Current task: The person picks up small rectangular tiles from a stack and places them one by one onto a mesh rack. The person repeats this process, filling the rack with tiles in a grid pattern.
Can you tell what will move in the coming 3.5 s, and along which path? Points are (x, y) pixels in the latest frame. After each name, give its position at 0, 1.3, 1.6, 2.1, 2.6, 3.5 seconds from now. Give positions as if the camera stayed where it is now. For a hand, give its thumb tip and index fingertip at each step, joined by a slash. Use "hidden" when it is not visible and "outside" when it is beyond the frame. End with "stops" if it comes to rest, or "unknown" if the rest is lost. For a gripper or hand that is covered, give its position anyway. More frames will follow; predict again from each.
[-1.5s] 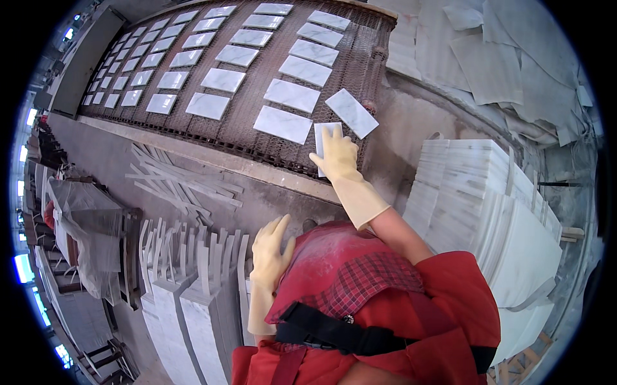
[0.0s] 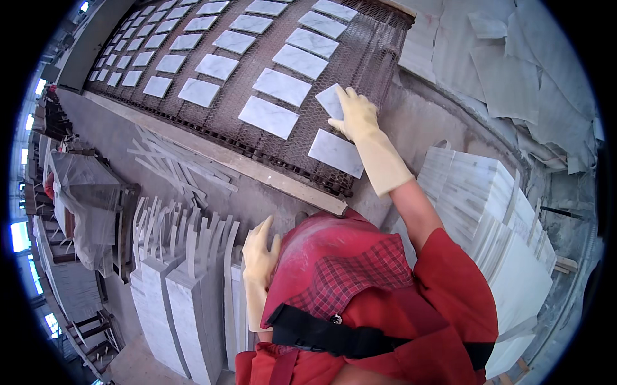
left hand: (277, 237)/(269, 217) (284, 234)/(276, 215) (286, 232)/(279, 213) (288, 234)/(280, 216) (272, 217)/(269, 184) (206, 257)/(225, 232)
right hand: (333, 123)/(335, 90) (343, 133)/(337, 102) (329, 166)/(321, 136) (335, 156)/(327, 129) (278, 226)/(260, 228) (341, 242)/(320, 234)

